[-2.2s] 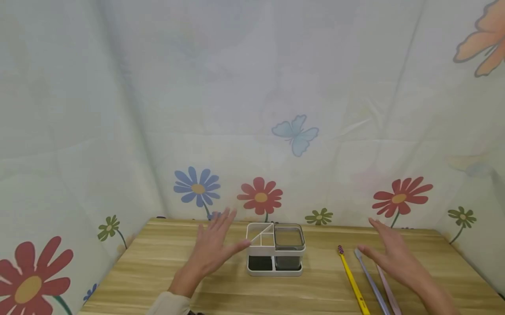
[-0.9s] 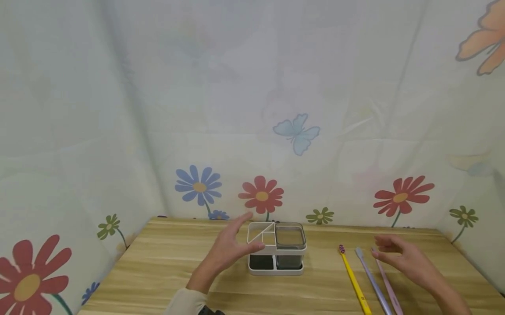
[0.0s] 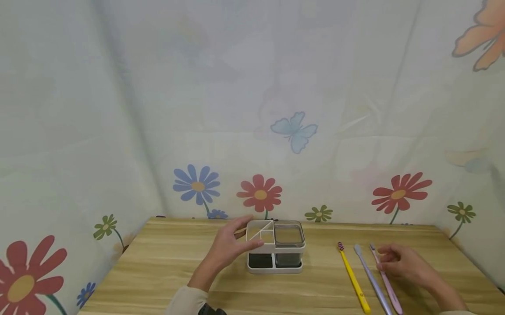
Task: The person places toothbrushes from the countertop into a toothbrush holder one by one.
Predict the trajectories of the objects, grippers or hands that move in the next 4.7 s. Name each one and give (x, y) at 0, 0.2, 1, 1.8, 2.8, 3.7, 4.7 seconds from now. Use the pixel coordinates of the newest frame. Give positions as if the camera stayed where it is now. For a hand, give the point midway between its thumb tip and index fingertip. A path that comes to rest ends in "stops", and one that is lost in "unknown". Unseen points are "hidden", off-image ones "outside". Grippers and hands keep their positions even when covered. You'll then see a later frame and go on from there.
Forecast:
pink toothbrush: (385, 278) (386, 279) (388, 276) (381, 252) (338, 216) (294, 206) (278, 207)
right hand: (370, 254) (370, 257) (369, 258) (367, 235) (332, 200) (291, 193) (276, 196)

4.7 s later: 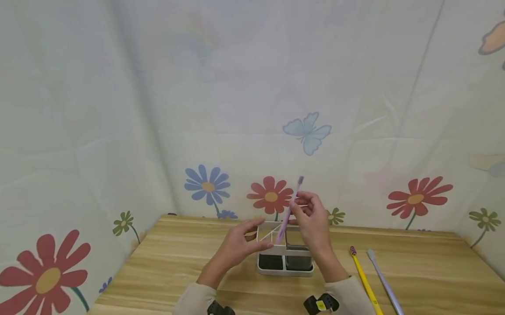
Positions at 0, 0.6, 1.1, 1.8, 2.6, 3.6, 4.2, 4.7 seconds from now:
pink toothbrush: (289, 210) (284, 220) (279, 229) (276, 235) (276, 237) (277, 236) (282, 236) (282, 236)
right hand: (287, 198) (278, 208) (271, 214) (270, 218) (269, 218) (274, 215) (304, 206) (329, 214)

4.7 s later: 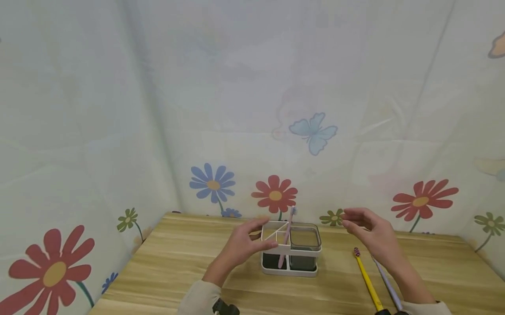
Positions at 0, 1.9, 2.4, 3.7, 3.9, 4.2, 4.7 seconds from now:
lavender-blue toothbrush: (389, 285) (389, 285) (389, 285) (385, 268) (381, 262) (375, 253) (358, 236)
right hand: (336, 215) (373, 265) (372, 267) (367, 249) (366, 241) (363, 233) (350, 219)

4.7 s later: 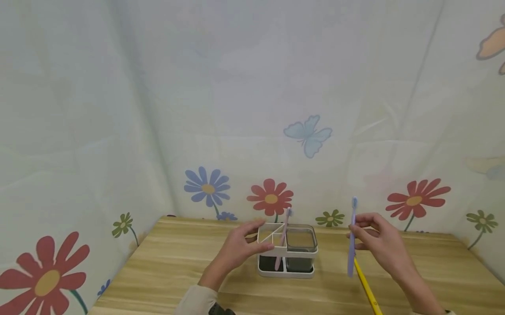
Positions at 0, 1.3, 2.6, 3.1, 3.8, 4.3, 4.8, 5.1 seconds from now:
lavender-blue toothbrush: (352, 237) (293, 212) (278, 230) (279, 237) (279, 240) stops
right hand: (345, 220) (290, 201) (272, 222) (272, 228) (272, 231) (272, 231) (280, 225) (295, 219)

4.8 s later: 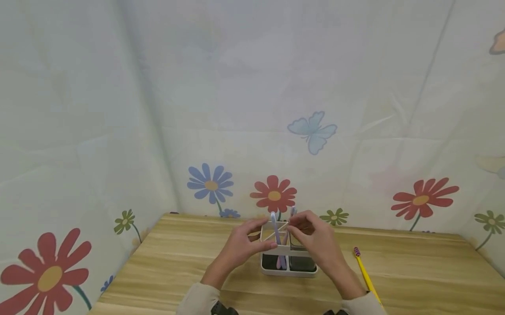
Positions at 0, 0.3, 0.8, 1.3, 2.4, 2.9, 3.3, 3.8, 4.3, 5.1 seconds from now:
yellow toothbrush: (370, 283) (370, 283) (370, 283) (370, 283) (369, 281) (372, 286) (371, 286) (367, 270) (359, 255) (344, 223)
right hand: (283, 224) (299, 217) (336, 215) (362, 235) (354, 263) (353, 266) (352, 267) (351, 249) (347, 233) (330, 208)

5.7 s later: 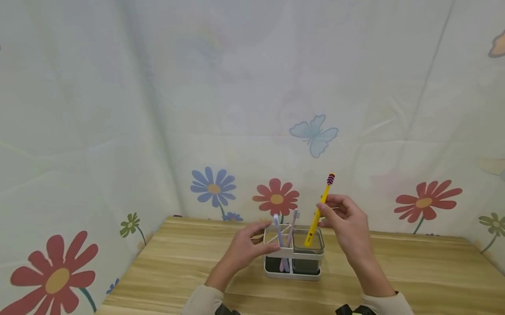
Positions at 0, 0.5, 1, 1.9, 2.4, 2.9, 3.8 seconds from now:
yellow toothbrush: (319, 211) (312, 212) (305, 216) (296, 223) (292, 227) (290, 235) hidden
right hand: (313, 201) (308, 202) (303, 206) (291, 214) (287, 217) (284, 222) unknown

